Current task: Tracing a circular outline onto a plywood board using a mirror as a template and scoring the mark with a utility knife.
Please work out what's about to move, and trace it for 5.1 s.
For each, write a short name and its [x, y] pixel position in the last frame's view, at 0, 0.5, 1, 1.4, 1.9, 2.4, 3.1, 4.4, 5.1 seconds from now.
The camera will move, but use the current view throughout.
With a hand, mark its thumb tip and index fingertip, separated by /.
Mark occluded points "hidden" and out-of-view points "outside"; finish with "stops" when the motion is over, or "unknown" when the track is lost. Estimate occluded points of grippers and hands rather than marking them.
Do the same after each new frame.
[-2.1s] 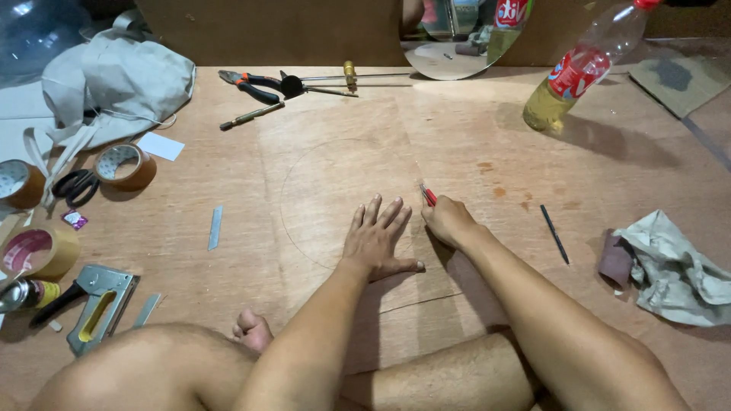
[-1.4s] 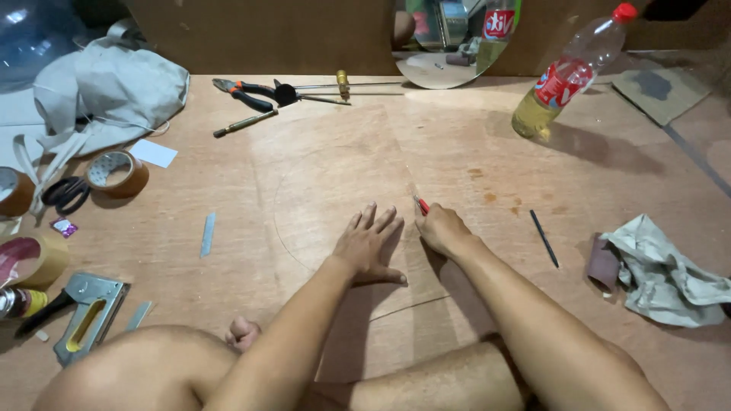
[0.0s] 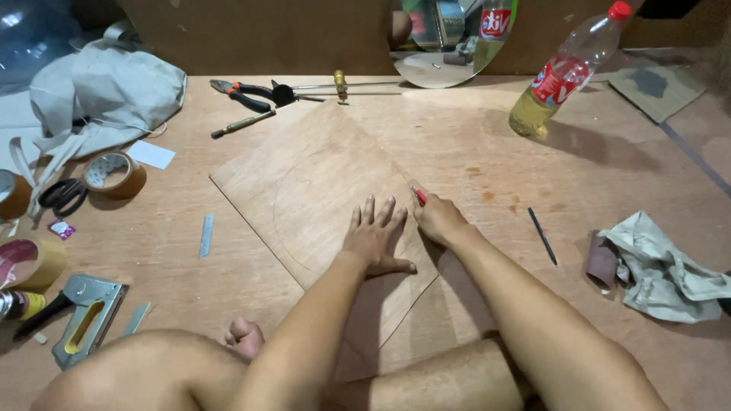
plywood board with traced circle: [340, 223] [344, 216] [345, 216] [345, 217] [331, 203] [331, 204] [330, 205] [330, 203] [333, 211]
red utility knife: [420, 198] [428, 183] [420, 184] [428, 171] [423, 188] [408, 179] [407, 185] [410, 196] [412, 193]
left hand: [415, 269]/[404, 208] [419, 269]/[405, 208] [419, 267]/[405, 206] [418, 274]/[408, 213] [390, 270]/[382, 216] [389, 265]/[388, 210] [388, 263]/[386, 209] [389, 261]/[386, 209] [409, 252]/[392, 202]
right hand: [411, 204]/[425, 209] [423, 195]/[432, 196] [421, 193]/[429, 196] [425, 182]/[433, 186] [416, 199]/[421, 208] [403, 187]/[414, 193] [400, 196]/[411, 201] [396, 204]/[414, 213] [412, 205]/[421, 208]

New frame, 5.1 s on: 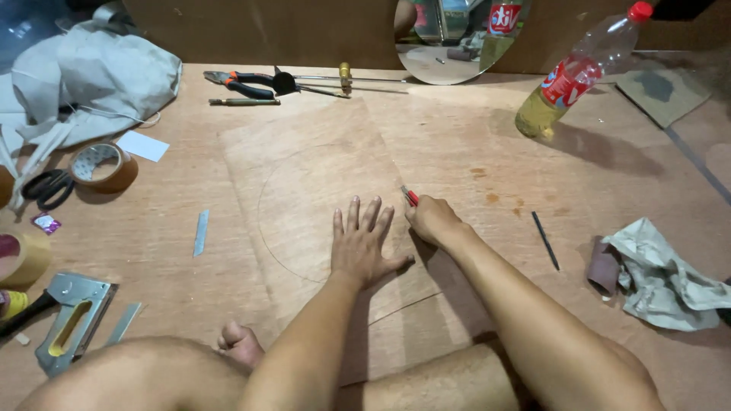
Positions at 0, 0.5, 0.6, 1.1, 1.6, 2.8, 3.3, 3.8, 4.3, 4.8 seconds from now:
plywood board with traced circle: [330, 217] [330, 216] [330, 215] [334, 230] [337, 225] [337, 220] [337, 223] [339, 226] [335, 217] [362, 193]
red utility knife: [411, 199] [413, 205] [415, 209] [415, 209] [422, 215] [449, 259] [470, 300] [486, 320] [516, 233] [553, 220]
left hand: [410, 260]/[391, 208] [409, 261]/[391, 208] [410, 261]/[391, 208] [408, 283]/[393, 225] [408, 274]/[395, 218] [416, 272]/[398, 215] [419, 270]/[399, 214] [421, 277]/[400, 218] [292, 222]/[262, 237] [303, 177]/[271, 195]
right hand: [412, 211]/[419, 213] [406, 219]/[415, 221] [410, 220]/[418, 225] [415, 217]/[420, 219] [413, 222]/[422, 226] [438, 264]/[447, 265] [461, 301]/[465, 298] [467, 315]/[474, 313] [450, 221]/[467, 209] [464, 197]/[455, 223]

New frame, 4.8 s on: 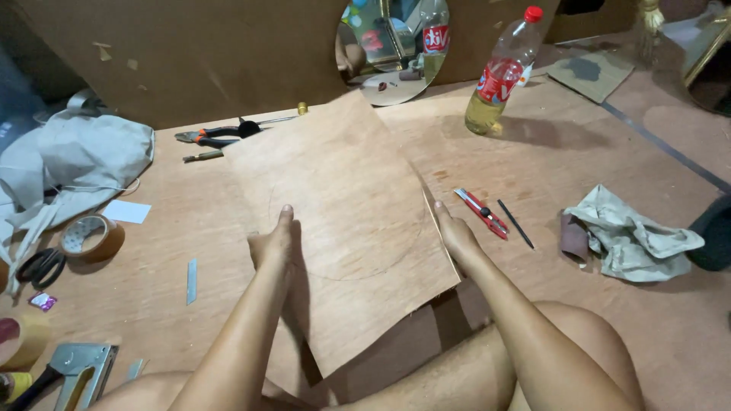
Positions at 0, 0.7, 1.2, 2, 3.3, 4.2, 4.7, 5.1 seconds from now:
plywood board with traced circle: [343, 217] [332, 190] [337, 181] [354, 217] [345, 209] [334, 241] [332, 239] [328, 236]
red utility knife: [483, 213] [483, 213] [483, 213] [483, 213] [483, 213] [477, 191] [488, 202] [405, 165]
black pencil: [515, 224] [515, 224] [515, 224] [515, 224] [515, 224] [515, 224] [533, 228] [530, 244]
left hand: [286, 211]/[260, 232] [288, 199]/[252, 212] [297, 187]/[260, 200] [310, 176]/[279, 175] [280, 168]/[244, 138] [390, 287]/[372, 241] [386, 297]/[378, 246] [388, 299]/[379, 240]
right hand: [436, 206]/[436, 231] [418, 232]/[437, 213] [421, 222]/[439, 210] [462, 164]/[439, 167] [457, 191]/[459, 188] [480, 211]/[472, 202] [494, 214]/[508, 211] [428, 178]/[417, 179]

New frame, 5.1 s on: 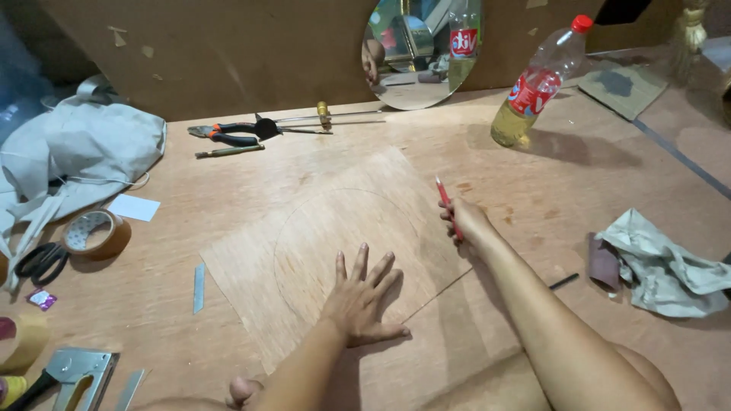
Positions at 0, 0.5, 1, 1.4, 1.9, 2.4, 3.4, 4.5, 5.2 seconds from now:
red utility knife: [449, 209] [369, 161] [366, 164] [379, 182] [405, 213] [419, 238] [417, 236] [433, 274] [424, 258]
left hand: [406, 335]/[397, 268] [416, 321]/[402, 258] [418, 316]/[401, 259] [414, 315]/[401, 263] [412, 316]/[401, 262] [413, 317]/[402, 263] [419, 302]/[398, 252] [420, 302]/[399, 253] [415, 323]/[399, 263]
right hand: [453, 204]/[440, 203] [378, 174]/[380, 183] [376, 175]/[387, 181] [384, 190]/[400, 194] [405, 219]/[420, 222] [418, 239]/[433, 243] [416, 239]/[430, 241] [427, 274]/[441, 280] [422, 252]/[437, 257]

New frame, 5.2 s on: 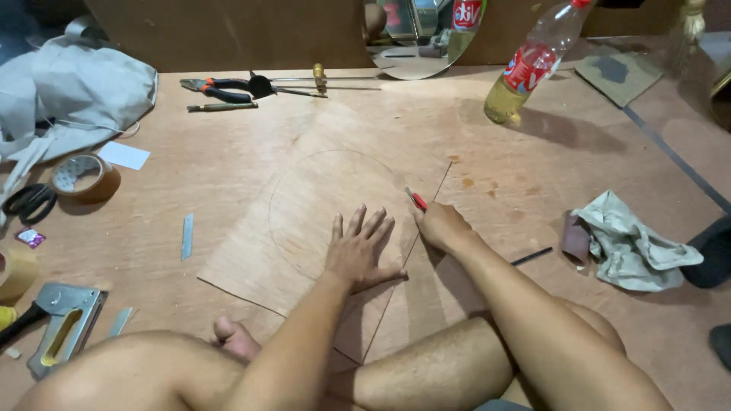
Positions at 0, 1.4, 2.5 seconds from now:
plywood board with traced circle: [337, 223] [336, 227] [337, 180]
red utility knife: [419, 202] [476, 199] hidden
left hand: [404, 274]/[391, 220] [329, 224]/[305, 194] [295, 102]/[269, 120]
right hand: [414, 211]/[428, 218] [466, 207]/[482, 212] [429, 100]/[424, 130]

